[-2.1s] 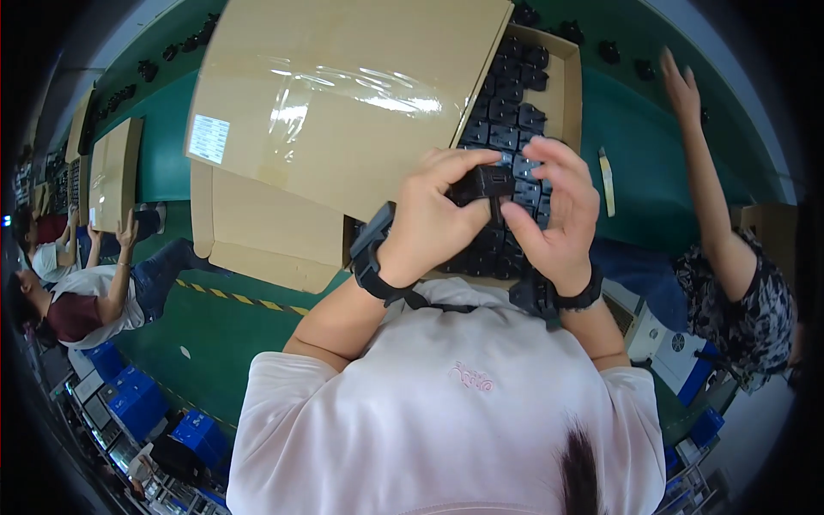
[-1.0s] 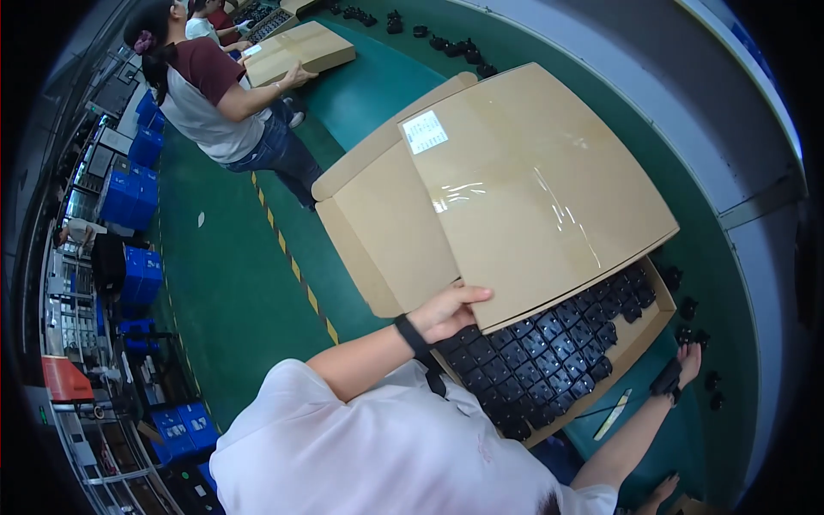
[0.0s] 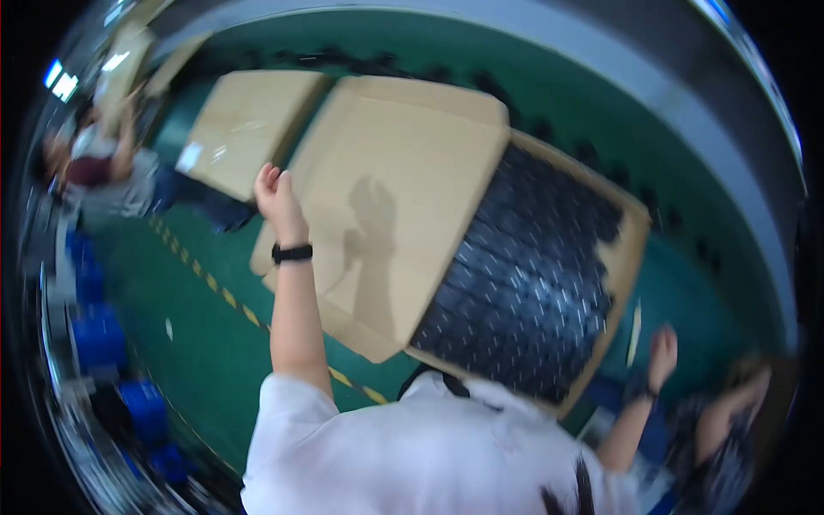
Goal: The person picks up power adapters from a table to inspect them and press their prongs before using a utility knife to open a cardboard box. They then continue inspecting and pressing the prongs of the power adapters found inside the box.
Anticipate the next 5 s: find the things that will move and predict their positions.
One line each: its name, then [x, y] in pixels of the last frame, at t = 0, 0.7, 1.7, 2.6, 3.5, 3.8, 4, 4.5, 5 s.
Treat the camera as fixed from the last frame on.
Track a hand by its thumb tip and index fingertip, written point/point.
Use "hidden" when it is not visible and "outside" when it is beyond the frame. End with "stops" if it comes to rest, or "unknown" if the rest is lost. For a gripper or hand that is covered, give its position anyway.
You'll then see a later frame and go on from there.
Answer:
black power adapter: hidden [613, 302] [610, 348] [595, 351] [677, 219] hidden hidden hidden hidden
black power adapter: hidden hidden [628, 292] [628, 292] [630, 256] [630, 247] [654, 305] [602, 366] [568, 388]
left hand: [285, 172]/[275, 165] [575, 365]/[579, 345] [599, 355]/[617, 332] [584, 356]/[606, 337] [642, 258]/[651, 249] [634, 282]/[635, 272] [651, 317]/[658, 297] [581, 368]/[605, 342] [549, 381]/[575, 370]
right hand: [662, 333]/[665, 325] [612, 316]/[616, 292] [618, 360]/[644, 360] [606, 362]/[631, 370] [685, 220]/[680, 221] [675, 290]/[672, 279] [663, 337]/[676, 322] [605, 376]/[640, 374] [576, 391]/[603, 405]

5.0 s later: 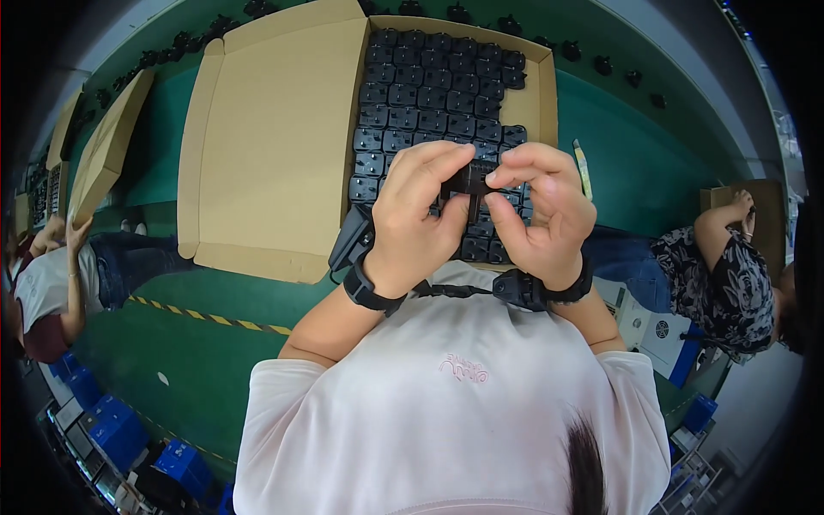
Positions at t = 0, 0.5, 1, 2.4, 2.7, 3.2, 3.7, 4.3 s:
black power adapter: [471, 179] [495, 114] [595, 52] [579, 45] [579, 45] hidden hidden hidden
black power adapter: [512, 79] [512, 79] [523, 76] [479, 178] [483, 172] [481, 169] [487, 162] [576, 66]
left hand: [453, 193]/[470, 152] [488, 141]/[492, 97] [548, 58]/[546, 37] [516, 183]/[497, 144] [491, 181]/[479, 143] [477, 172]/[475, 142] [496, 165]/[484, 135] [542, 89]/[535, 59]
right hand: [497, 191]/[527, 167] [513, 133]/[524, 94] [602, 50]/[603, 53] [544, 177]/[580, 148] [528, 171]/[557, 140] [516, 171]/[536, 130] [528, 161]/[552, 146] [598, 61]/[598, 62]

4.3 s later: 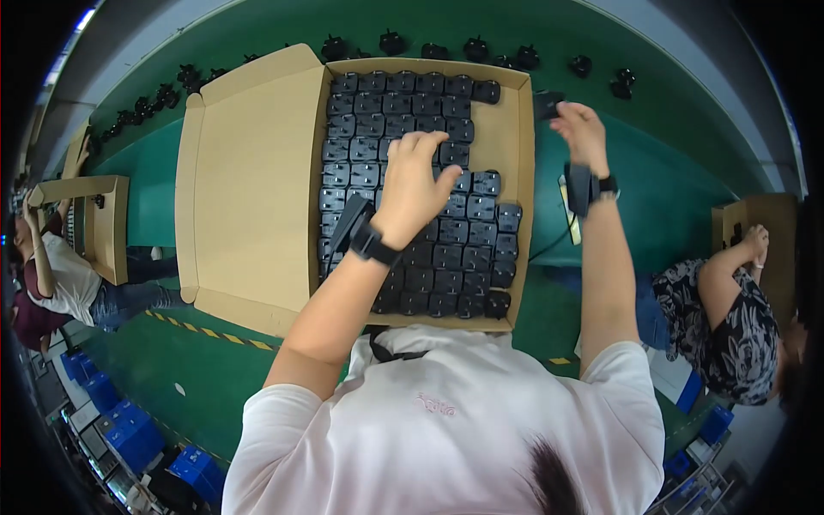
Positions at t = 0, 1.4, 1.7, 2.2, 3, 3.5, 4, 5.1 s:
black power adapter: [547, 104] [510, 62] stops
black power adapter: [460, 130] [408, 259] [398, 275] [406, 264] [561, 75] [544, 78] stops
black power adapter: [485, 91] [485, 91] [485, 91] [485, 91] [494, 89] [509, 131] [427, 259] [387, 291]
left hand: [459, 177]/[449, 138] [323, 330]/[363, 273] [303, 348]/[351, 298] [323, 316]/[365, 277] [502, 82]/[502, 61] [524, 128]/[521, 99] [403, 292]/[381, 256] [322, 376]/[314, 334]
right hand: [561, 105]/[563, 104] [390, 339]/[386, 341] [368, 349]/[338, 382] [377, 322]/[360, 329] [566, 64]/[569, 67] [555, 114]/[560, 97] [397, 311]/[385, 269] [340, 354]/[346, 327]

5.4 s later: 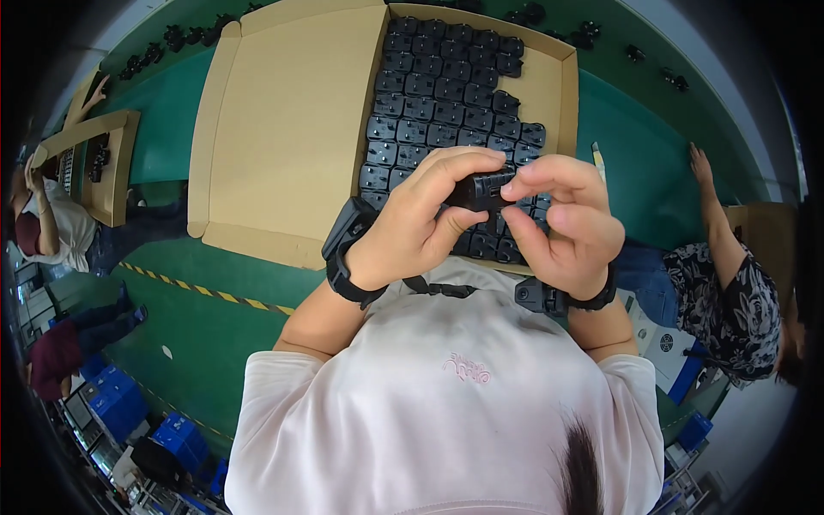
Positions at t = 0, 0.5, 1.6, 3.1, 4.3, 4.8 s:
black power adapter: [484, 189] [488, 187] [546, 20] stops
black power adapter: [506, 104] [506, 104] [507, 94] [495, 170] [577, 28] [577, 28]
black power adapter: [509, 66] [509, 66] [509, 66] [509, 66] [544, 83] [526, 149]
left hand: [482, 211]/[494, 161] [499, 207]/[512, 160] [547, 87]/[550, 75] [515, 165]/[536, 130] [581, 74]/[582, 52] [568, 136]/[581, 96]
right hand: [515, 213]/[528, 213] [522, 201]/[556, 198] [631, 52]/[631, 53] [547, 169]/[583, 142] [624, 61]/[626, 48] [596, 138]/[638, 116]

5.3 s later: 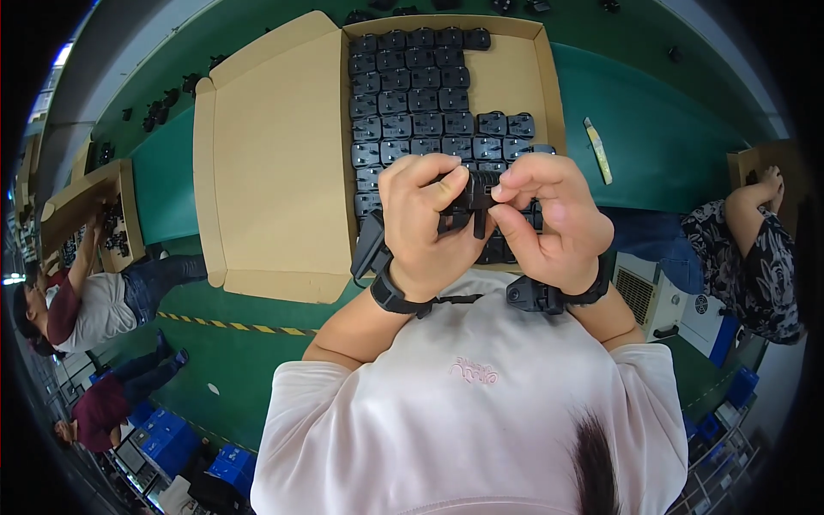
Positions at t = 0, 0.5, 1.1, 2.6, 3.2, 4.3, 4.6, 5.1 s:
black power adapter: [474, 192] [479, 156] [562, 6] outside stops
black power adapter: [476, 39] [476, 39] [478, 35] [451, 192] [459, 181] [539, 5] stops
black power adapter: [449, 37] [449, 37] [449, 37] [449, 37] [449, 37] [463, 25] [531, 74] [482, 179]
left hand: [482, 199]/[468, 172] [482, 154]/[474, 114] [495, 21]/[494, 3] [413, 243]/[397, 198] [417, 225]/[402, 180] [482, 18]/[463, 4] [564, 69]/[556, 31] [476, 202]/[489, 151]
right hand: [499, 204]/[527, 190] [506, 143]/[516, 103] [574, 2]/[572, 4] [434, 239]/[421, 236] [433, 220]/[428, 209] [585, 15]/[583, 10] [578, 66]/[575, 40] [528, 196]/[553, 139]

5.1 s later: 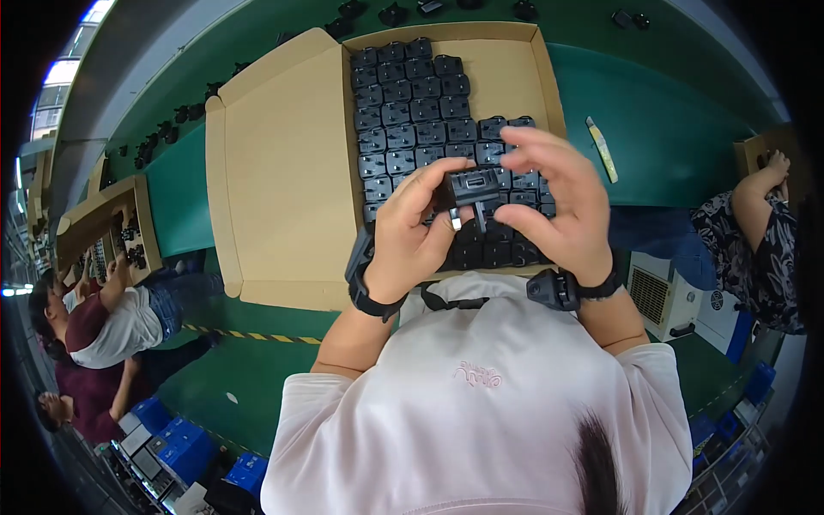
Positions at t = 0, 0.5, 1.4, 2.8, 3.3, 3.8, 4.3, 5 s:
black power adapter: [474, 187] [424, 269] [523, 37] outside stops
black power adapter: [492, 127] [492, 127] [492, 127] [492, 127] [492, 127] [485, 127] [459, 182] [457, 197]
left hand: [458, 212]/[465, 163] [421, 255]/[440, 213] [463, 130]/[437, 70] [160, 409]/[150, 401] [384, 186]/[383, 182] [458, 147]/[447, 122] [469, 181]/[450, 130] [459, 209]/[447, 163]
right hand: [504, 204]/[518, 148] [474, 255]/[476, 259] [534, 41]/[530, 27] [541, 189]/[536, 161] [484, 133]/[480, 103] [479, 134]/[487, 99] [483, 158]/[490, 131] [470, 185]/[475, 167]

